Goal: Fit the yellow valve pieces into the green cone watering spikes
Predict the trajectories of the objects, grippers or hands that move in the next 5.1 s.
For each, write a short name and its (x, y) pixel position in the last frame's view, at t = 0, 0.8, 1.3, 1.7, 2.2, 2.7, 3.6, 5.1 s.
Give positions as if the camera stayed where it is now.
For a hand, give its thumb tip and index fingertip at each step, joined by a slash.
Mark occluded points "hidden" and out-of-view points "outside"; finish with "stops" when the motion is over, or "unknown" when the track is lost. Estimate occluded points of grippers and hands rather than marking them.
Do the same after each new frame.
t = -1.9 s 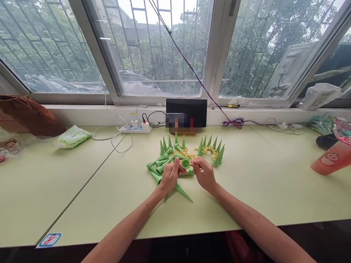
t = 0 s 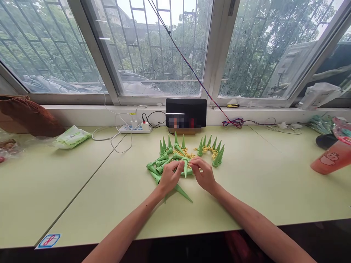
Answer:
green cone watering spike: (185, 167) (188, 162) (185, 166) (187, 160) stops
left hand: (184, 162)/(182, 174) (187, 167)/(190, 159) (182, 160)/(178, 173) (188, 166)/(187, 165) (188, 168)/(189, 163) (186, 164)/(188, 159) (184, 162)/(186, 174) (187, 166)/(189, 156)

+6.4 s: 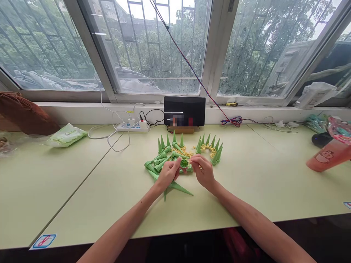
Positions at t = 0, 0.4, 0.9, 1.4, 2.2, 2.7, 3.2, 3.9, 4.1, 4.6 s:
green cone watering spike: (184, 164) (186, 160) (187, 159) (188, 160) (186, 163) (188, 166) (188, 158) (186, 164) stops
left hand: (182, 158)/(179, 177) (186, 165)/(186, 164) (185, 166)/(189, 157) (178, 157)/(181, 171) (184, 162)/(183, 171) (186, 166)/(185, 159) (185, 161)/(184, 156) (183, 160)/(185, 175) (187, 165)/(186, 172) (186, 169)/(187, 168)

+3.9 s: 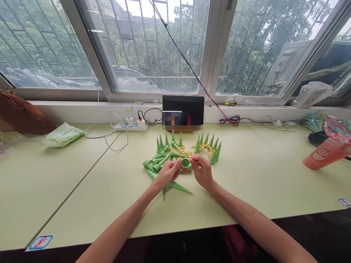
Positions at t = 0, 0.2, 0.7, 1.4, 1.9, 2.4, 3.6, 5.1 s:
left hand: (182, 159)/(184, 175) (186, 164)/(185, 171) (185, 168)/(186, 167) (182, 159)/(180, 171) (186, 164)/(180, 170) (187, 167)/(184, 165) (185, 163)/(182, 170) (181, 161)/(186, 157)

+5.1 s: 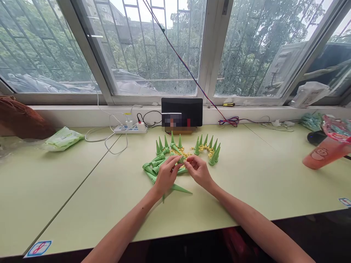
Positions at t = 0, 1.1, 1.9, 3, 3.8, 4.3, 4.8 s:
green cone watering spike: (182, 161) (183, 158) (183, 159) (192, 153) (189, 157) (188, 159) (188, 165)
green cone watering spike: (179, 188) (179, 188) (179, 188) (184, 191) (180, 182) (176, 180) (173, 180)
green cone watering spike: (152, 177) (152, 177) (152, 177) (153, 177) (148, 176) (146, 175) (144, 174)
small yellow valve piece: (185, 161) (187, 161) (186, 162) (196, 157) (193, 158) (192, 160) (192, 163)
left hand: (180, 163)/(185, 159) (184, 163)/(185, 166) (184, 162)/(181, 171) (192, 178)/(193, 170) (185, 174)/(186, 174) (180, 170)/(181, 174) (174, 170)/(178, 173)
right hand: (185, 163)/(187, 164) (187, 160)/(190, 164) (186, 162)/(188, 166) (196, 154)/(196, 158) (193, 154)/(194, 159) (192, 155)/(193, 159) (191, 161)/(191, 162)

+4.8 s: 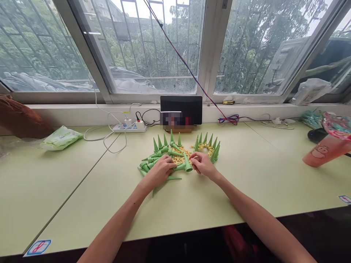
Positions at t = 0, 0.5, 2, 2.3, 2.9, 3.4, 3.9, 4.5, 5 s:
green cone watering spike: (188, 164) (188, 163) (183, 176) stops
green cone watering spike: (172, 178) (173, 180) (153, 180) stops
green cone watering spike: (143, 172) (143, 173) (137, 179) stops
small yellow valve piece: (191, 161) (191, 161) (186, 169) hidden hidden hidden hidden hidden hidden
left hand: (173, 168)/(178, 172) (178, 170)/(180, 167) (182, 167)/(183, 167) (182, 167)/(184, 168) (188, 176)/(188, 178) (188, 175)/(189, 175) (184, 169)/(179, 178) (184, 170)/(179, 181) (184, 170)/(179, 181)
right hand: (190, 159)/(190, 160) (190, 157)/(192, 160) (185, 172)/(186, 172) (191, 159)/(192, 162) (195, 158)/(194, 159) (197, 157)/(193, 156) (190, 157)/(193, 163) (185, 149)/(184, 149) (183, 150)/(182, 149)

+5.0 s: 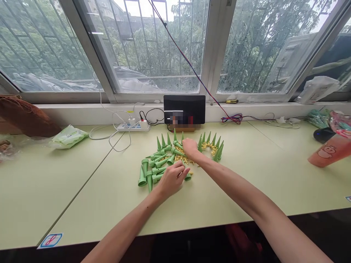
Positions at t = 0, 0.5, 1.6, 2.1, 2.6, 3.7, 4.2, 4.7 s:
green cone watering spike: (188, 176) (188, 176) (188, 176) (188, 176) (188, 176) (187, 173) (188, 171) (187, 167)
small yellow valve piece: hidden hidden (186, 160) (186, 162) (186, 161) (194, 155) stops
left hand: (188, 169)/(183, 180) (188, 169)/(181, 180) (184, 164)/(187, 161) (183, 164)/(185, 167) (183, 163)/(184, 167) (192, 174)/(192, 174) (192, 176)/(193, 172) (189, 172)/(190, 161)
right hand: (185, 149)/(185, 148) (188, 148)/(187, 148) (188, 165)/(185, 159) (188, 165)/(186, 159) (189, 162)/(188, 162) (194, 155)/(195, 158) stops

